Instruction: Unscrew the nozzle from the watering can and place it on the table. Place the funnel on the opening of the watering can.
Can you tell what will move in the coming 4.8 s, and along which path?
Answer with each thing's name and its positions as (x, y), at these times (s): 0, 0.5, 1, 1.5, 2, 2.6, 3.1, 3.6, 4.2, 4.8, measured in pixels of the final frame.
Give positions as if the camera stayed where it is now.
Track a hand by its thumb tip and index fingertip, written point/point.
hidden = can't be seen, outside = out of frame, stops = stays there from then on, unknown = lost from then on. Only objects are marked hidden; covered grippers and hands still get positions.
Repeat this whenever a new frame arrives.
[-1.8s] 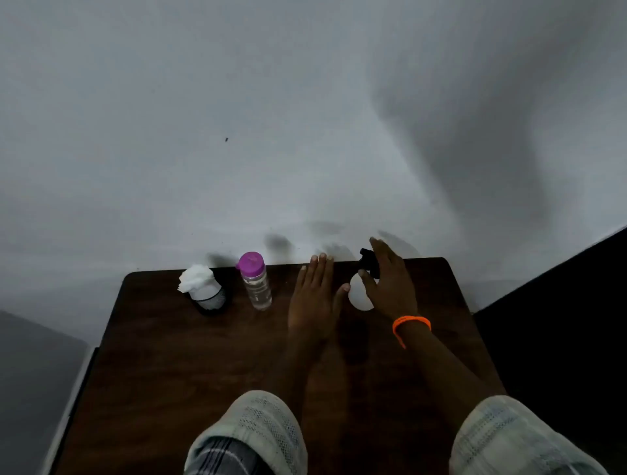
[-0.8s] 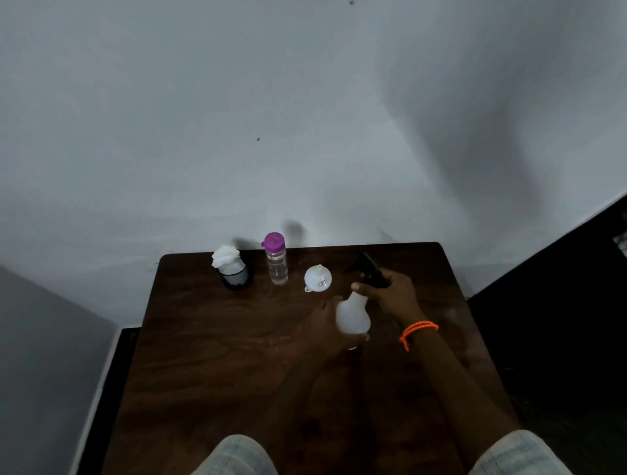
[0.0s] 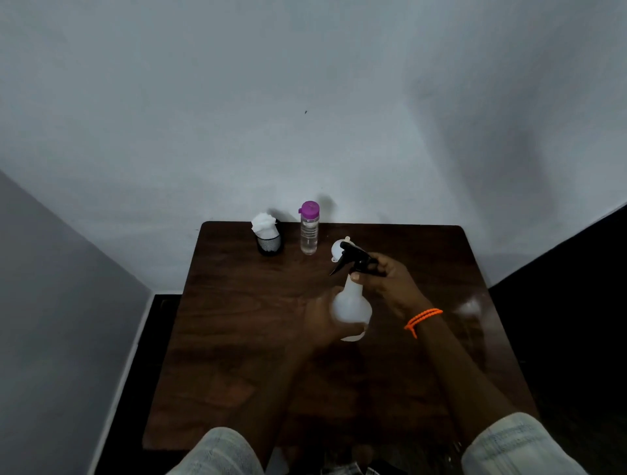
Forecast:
white spray bottle body: (351, 309) (343, 316) (339, 319) (339, 323) (336, 314) (333, 302) (336, 294) (331, 298) (336, 312) (334, 313)
black spray nozzle with tube: (357, 259) (348, 264) (346, 268) (350, 271) (392, 219) (427, 250) (435, 252) (449, 269) (378, 306) (376, 307)
left hand: (366, 328)/(350, 296) (357, 338)/(343, 303) (354, 341)/(339, 303) (355, 345)/(339, 305) (351, 338)/(335, 300) (350, 322)/(332, 287) (351, 315)/(336, 279) (341, 318)/(323, 283) (345, 329)/(326, 294) (301, 294)/(307, 274)
right hand: (354, 281)/(356, 260) (349, 286)/(354, 255) (344, 292)/(347, 256) (339, 296)/(344, 263) (380, 241)/(390, 211) (416, 252)/(420, 241) (427, 251)/(430, 247) (438, 263)/(444, 260) (369, 311)/(384, 315) (361, 272)/(371, 269)

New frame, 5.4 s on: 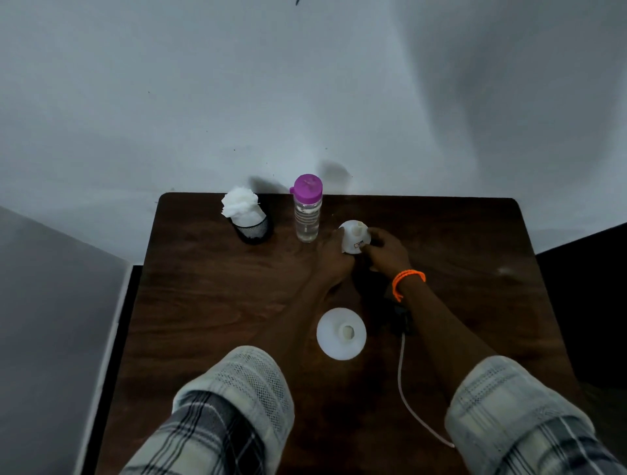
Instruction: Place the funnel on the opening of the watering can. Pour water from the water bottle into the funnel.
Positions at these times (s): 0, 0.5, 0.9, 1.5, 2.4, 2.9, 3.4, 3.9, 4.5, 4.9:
white plastic funnel: (354, 236) (369, 245) (365, 262) (372, 317) (362, 329) (354, 332) stops
clear water bottle: (307, 219) (307, 219) (307, 219) (307, 219) (307, 219) (307, 219) (307, 219) (309, 217) (346, 209) (392, 229)
purple bottle cap: (307, 188) (307, 188) (307, 188) (307, 188) (307, 188) (307, 188) (307, 188) (308, 189) (331, 154) (403, 130)
left hand: (348, 252)/(341, 233) (350, 260)/(350, 238) (342, 285)/(332, 247) (330, 302)/(342, 288) (324, 328)/(323, 313) (318, 336)/(314, 319) (293, 280)/(286, 278) (318, 222)/(300, 202) (362, 187)/(339, 178) (374, 124)/(386, 116)
right hand: (361, 248)/(365, 233) (383, 252)/(383, 242) (406, 264)/(398, 259) (393, 302)/(393, 300) (383, 317)/(382, 309) (375, 327)/(377, 310) (367, 275)/(368, 272) (318, 237)/(322, 212) (334, 225)/(343, 193) (393, 252)/(384, 207)

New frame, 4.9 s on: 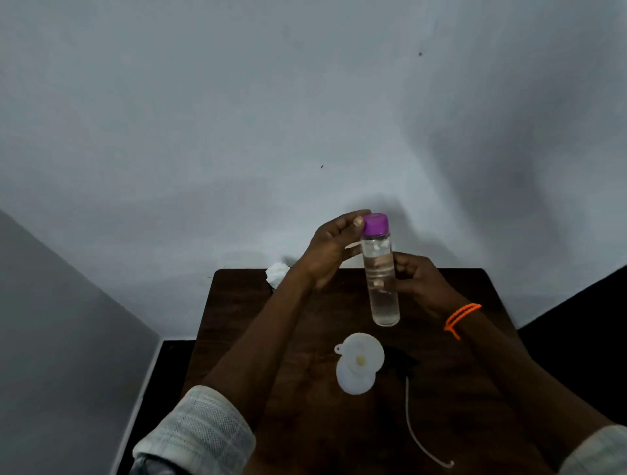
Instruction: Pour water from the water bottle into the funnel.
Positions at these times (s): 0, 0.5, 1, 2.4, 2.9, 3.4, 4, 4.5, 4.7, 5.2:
clear water bottle: (380, 277) (378, 335) (385, 346) (399, 360) (398, 362) (398, 364) (395, 367) (399, 362) (400, 360) (411, 356)
purple bottle cap: (375, 224) (379, 277) (371, 291) (390, 308) (386, 311) (387, 314) (387, 321) (379, 304) (358, 313) (319, 346)
left hand: (362, 222)/(368, 218) (377, 268)/(386, 254) (388, 295)/(374, 273) (395, 312)/(390, 271) (404, 315)/(387, 266) (402, 317)/(383, 273) (402, 313)/(391, 283) (391, 302)/(376, 280) (370, 295)/(360, 278) (313, 317)/(323, 331)
right hand: (379, 285)/(372, 262) (373, 325)/(361, 309) (370, 341)/(371, 323) (383, 355)/(385, 334) (383, 360)/(383, 336) (382, 364)/(383, 338) (380, 365)/(381, 341) (386, 366)/(387, 340) (388, 368)/(389, 339) (399, 369)/(400, 340)

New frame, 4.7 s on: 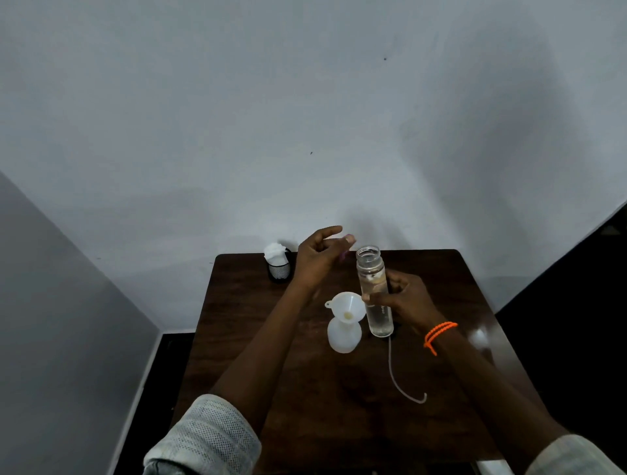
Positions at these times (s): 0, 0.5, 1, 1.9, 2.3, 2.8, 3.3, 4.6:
clear water bottle: (375, 293) (385, 294) (386, 301) (391, 308) (392, 307) (394, 307) (395, 306) (395, 302)
purple bottle cap: (340, 250) (311, 291) (320, 314) (314, 308) stops
left hand: (350, 241)/(343, 232) (306, 274)/(314, 285) (331, 291)/(326, 311) (334, 302)/(327, 314) stops
right hand: (366, 301)/(367, 280) (376, 307)/(377, 285) (381, 316)/(379, 289) (385, 323)/(386, 295) (389, 322)/(390, 291) (388, 320)/(389, 293) stops

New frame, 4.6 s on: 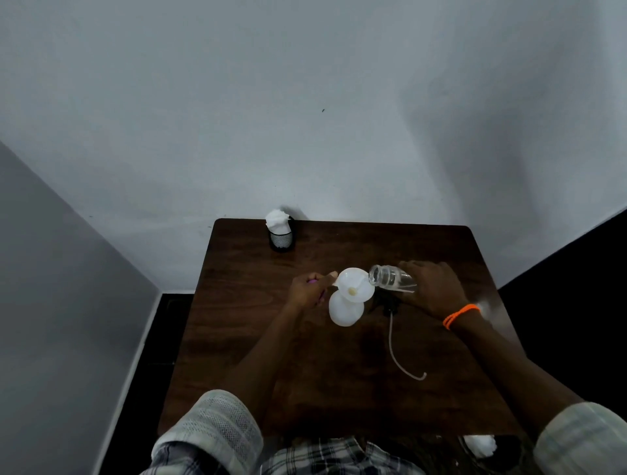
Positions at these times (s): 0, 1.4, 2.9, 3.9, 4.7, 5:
clear water bottle: (404, 281) (407, 281) (416, 275) (419, 273) stops
right hand: (395, 294)/(402, 267) (399, 299)/(401, 268) (406, 296)/(406, 265) (408, 293)/(409, 263) (412, 292)/(410, 261) (415, 291)/(410, 260)

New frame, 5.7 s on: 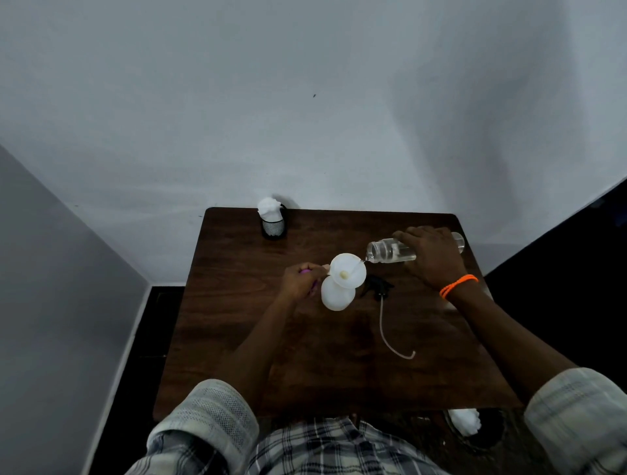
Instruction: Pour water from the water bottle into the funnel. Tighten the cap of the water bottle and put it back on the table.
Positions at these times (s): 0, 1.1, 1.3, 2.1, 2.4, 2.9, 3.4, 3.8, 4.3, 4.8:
clear water bottle: (410, 248) (411, 247) (411, 248) (408, 248) (408, 248) (406, 248) (391, 232) (375, 239) (373, 246) (372, 248)
purple bottle cap: (307, 273) (305, 274) (304, 276) (303, 283) (302, 284) (318, 246) (336, 201) (365, 186) (365, 199) (359, 200)
left hand: (324, 270)/(323, 275) (323, 272)/(321, 277) (323, 273)/(321, 279) (320, 264)/(316, 280) (298, 258)/(308, 280) (302, 260)/(299, 270) (341, 207)/(332, 199) (374, 193)/(366, 175) (375, 212)/(369, 188) (374, 210)/(360, 195)
right hand: (409, 269)/(400, 241) (409, 270)/(398, 241) (410, 269)/(400, 241) (406, 265)/(396, 242) (406, 265)/(397, 242) (402, 265)/(395, 238) (380, 243)/(388, 223) (366, 244)/(373, 230) (364, 251)/(368, 235) (359, 251)/(366, 237)

